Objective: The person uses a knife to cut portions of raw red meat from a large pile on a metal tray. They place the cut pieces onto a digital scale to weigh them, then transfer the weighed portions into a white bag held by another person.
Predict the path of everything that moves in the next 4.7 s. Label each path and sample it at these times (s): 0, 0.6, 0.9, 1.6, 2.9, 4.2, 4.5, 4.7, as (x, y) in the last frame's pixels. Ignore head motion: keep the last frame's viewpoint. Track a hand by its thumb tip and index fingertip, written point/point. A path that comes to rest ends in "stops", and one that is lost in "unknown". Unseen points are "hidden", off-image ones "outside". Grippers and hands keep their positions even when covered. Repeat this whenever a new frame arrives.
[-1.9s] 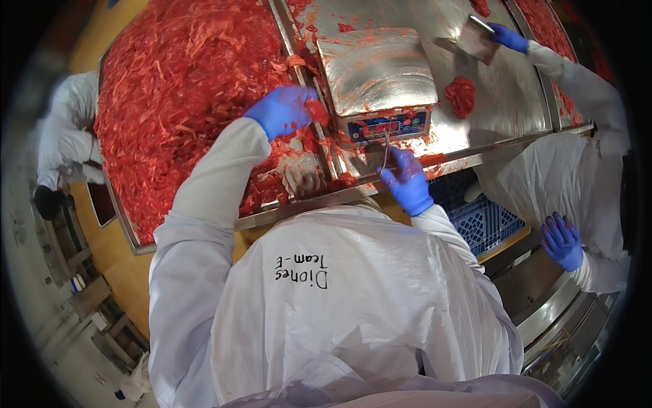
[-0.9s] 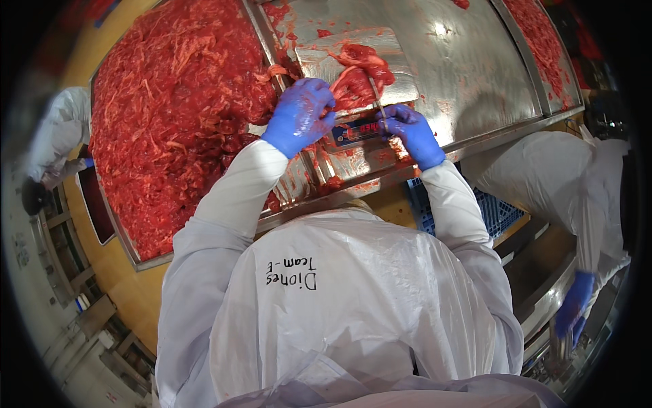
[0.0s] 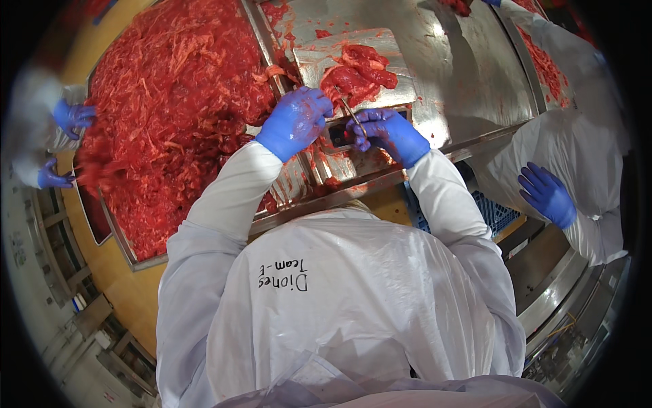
metal scissors: (352, 115) (338, 98) (346, 118) (382, 109) (393, 135) (348, 139) (336, 108) (290, 114)
left hand: (320, 118)/(326, 112) (302, 142)/(305, 138) (288, 117)/(290, 107) (333, 104)/(334, 92) (284, 134)/(282, 124) (302, 105)/(300, 99) (301, 155)/(301, 149) (287, 155)/(287, 146)
right hand: (357, 124)/(352, 127) (342, 103)/(336, 110) (347, 135)/(342, 136) (389, 118)/(391, 111) (389, 157)/(383, 149) (353, 154)/(347, 154) (337, 124)/(330, 122) (299, 127)/(295, 94)

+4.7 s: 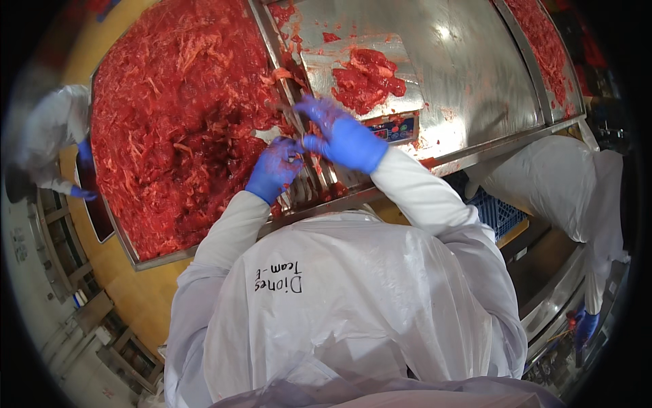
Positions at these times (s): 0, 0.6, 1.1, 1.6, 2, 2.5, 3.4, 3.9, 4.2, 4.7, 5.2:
metal scissors: (302, 120) (413, 66) (371, 165) (371, 163) (370, 161) (373, 162) (350, 131) (343, 132) (337, 141) (392, 158) (386, 73)
portion of raw red meat: (367, 80) (447, 75) (458, 142) hidden hidden hidden hidden hidden hidden hidden hidden
portion of raw red meat: hidden hidden (292, 115) (318, 100) (359, 81) (359, 81) (368, 84) (363, 84) (362, 86) (362, 86) (369, 73)
strip of raw red meat: hidden hidden hidden (426, 24) (437, 33) stops
left hand: (296, 160)/(296, 150) (254, 146)/(252, 140) (289, 134)/(288, 129) (390, 49)/(386, 34) (305, 124)/(301, 101) (330, 80)/(327, 57) (326, 120)/(326, 114) (303, 133)/(304, 128) (299, 141)/(295, 130) (261, 151)/(251, 124) (340, 102)/(341, 62)
right hand: (311, 134)/(306, 100) (403, 76)/(418, 67) (373, 182)/(379, 163) (373, 179)/(379, 159) (370, 180)/(376, 160) (379, 177)/(382, 159) (364, 147)/(352, 150) (346, 144)/(340, 144) (347, 156)/(338, 158) (393, 172)/(383, 163) (368, 103)/(370, 93)

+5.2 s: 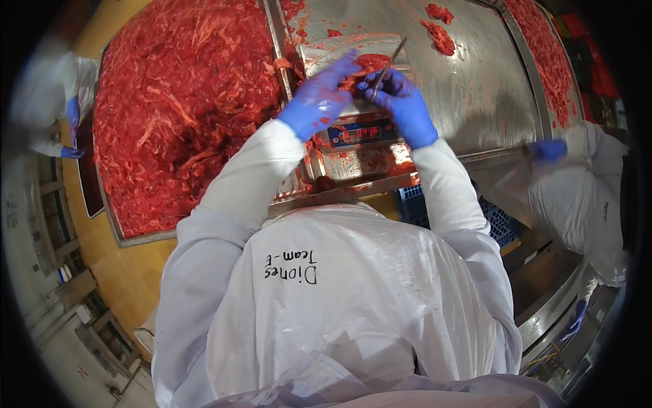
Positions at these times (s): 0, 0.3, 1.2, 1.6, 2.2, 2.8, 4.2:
metal scissors: (385, 71) (307, 90) (366, 157) (417, 131) (350, 110) (352, 105) (331, 99)
portion of raw red meat: (369, 69) (369, 76) (417, 81) stops
portion of raw red meat: hidden hidden (364, 71) (356, 77) (362, 76) (360, 73) (351, 72)
left hand: (337, 97)/(343, 58) (266, 98)/(254, 70) (333, 88)/(344, 66) (274, 82)/(273, 75) (322, 116)/(326, 108) (324, 96)/(326, 87) (315, 117)/(316, 116)
right hand: (365, 98)/(368, 90) (315, 115)/(315, 83) (371, 172)/(378, 152) (406, 140)/(408, 127) (357, 128)/(351, 128) (361, 115)/(349, 120) (331, 103)/(329, 107)

